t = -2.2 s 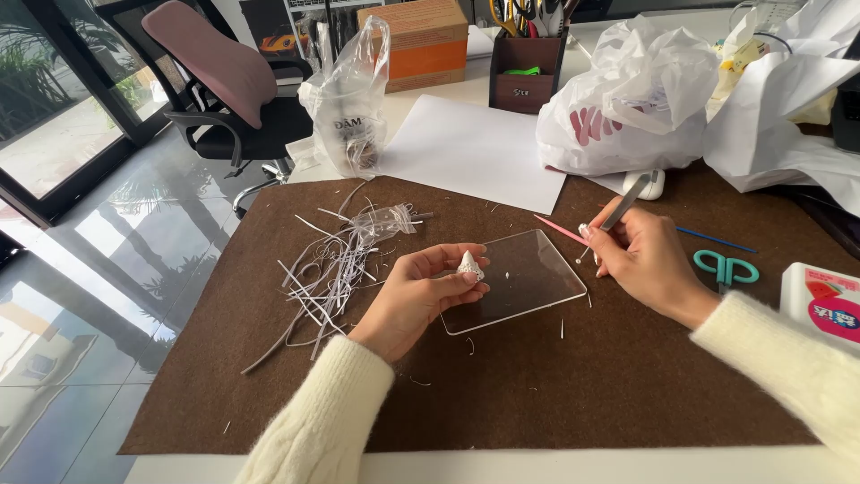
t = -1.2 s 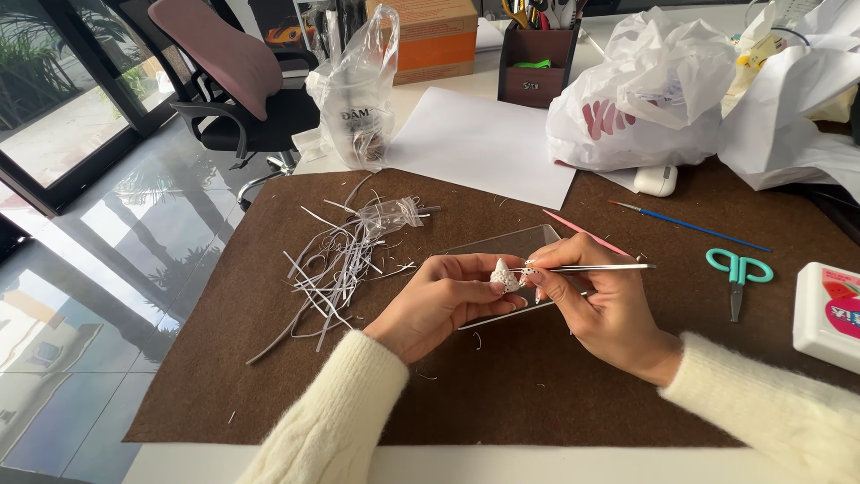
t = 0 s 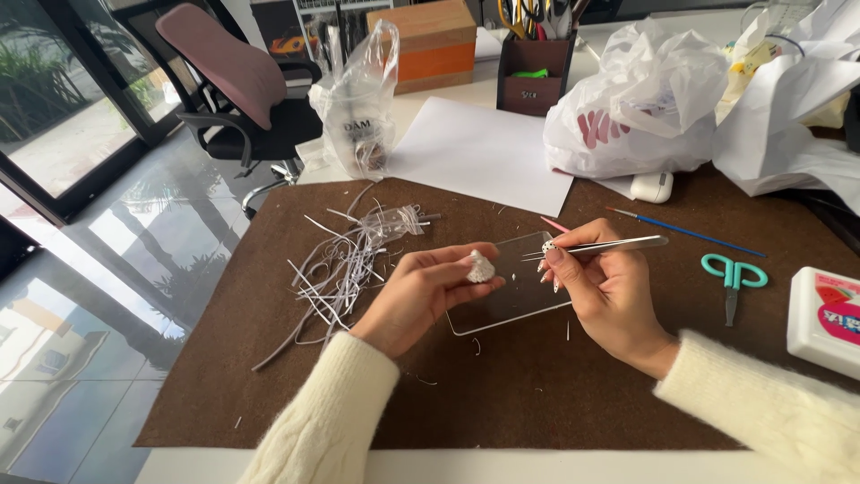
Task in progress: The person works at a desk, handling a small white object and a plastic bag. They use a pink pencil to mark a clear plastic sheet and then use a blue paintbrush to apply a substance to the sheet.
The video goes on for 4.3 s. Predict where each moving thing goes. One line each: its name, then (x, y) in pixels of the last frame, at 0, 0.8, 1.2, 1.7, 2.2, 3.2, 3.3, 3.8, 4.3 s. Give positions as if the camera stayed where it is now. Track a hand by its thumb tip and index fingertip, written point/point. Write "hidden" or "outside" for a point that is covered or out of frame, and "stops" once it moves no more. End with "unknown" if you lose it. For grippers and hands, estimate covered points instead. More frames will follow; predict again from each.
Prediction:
small white cone-shaped object: (480, 268) (456, 253) (456, 264) (464, 269) (469, 282) stops
metal tweezers: (598, 247) (602, 236) (601, 238) (601, 237) (598, 238) (606, 230) (605, 231) (597, 218) (581, 244)
left hand: (475, 260)/(492, 249) (467, 263)/(458, 245) (479, 271)/(467, 259) (483, 281)/(477, 253) (480, 291)/(477, 256) (300, 244)/(302, 230) (306, 245)/(311, 234) (304, 228)/(302, 196) (333, 241)/(340, 234)
right hand: (553, 250)/(555, 249) (560, 245)/(561, 246) (558, 243)/(561, 245) (559, 245)/(560, 246) (555, 244)/(559, 245) (585, 246)/(613, 256) (582, 243)/(608, 248) (595, 229)/(586, 204) (706, 116)/(695, 116)

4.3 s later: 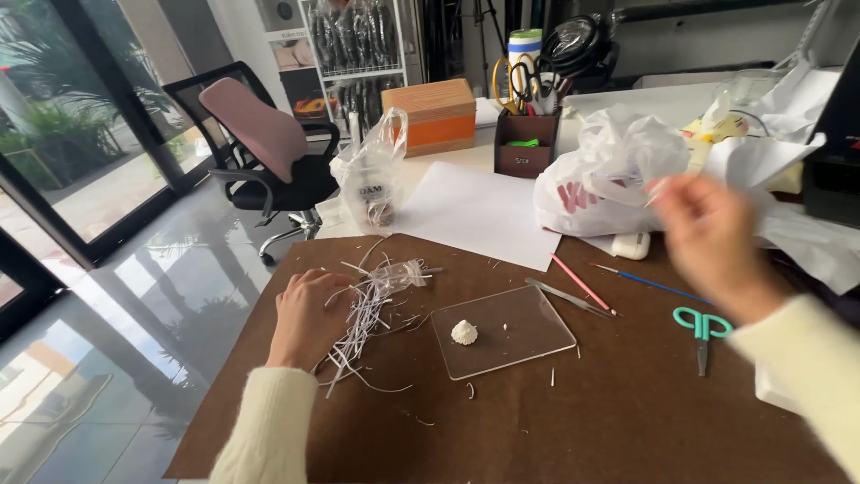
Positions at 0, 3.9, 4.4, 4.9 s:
left hand: (349, 292)/(354, 286) outside unknown

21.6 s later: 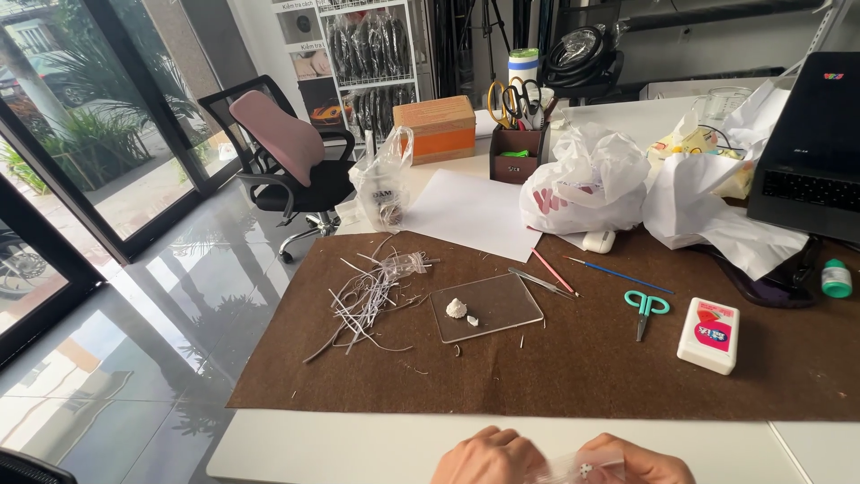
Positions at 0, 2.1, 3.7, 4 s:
small clear plastic bag: (578, 469) (579, 471) (557, 480) outside
left hand: (540, 476)/(532, 478) outside unknown
right hand: (589, 471)/(579, 481) outside (589, 474)/(588, 467) outside

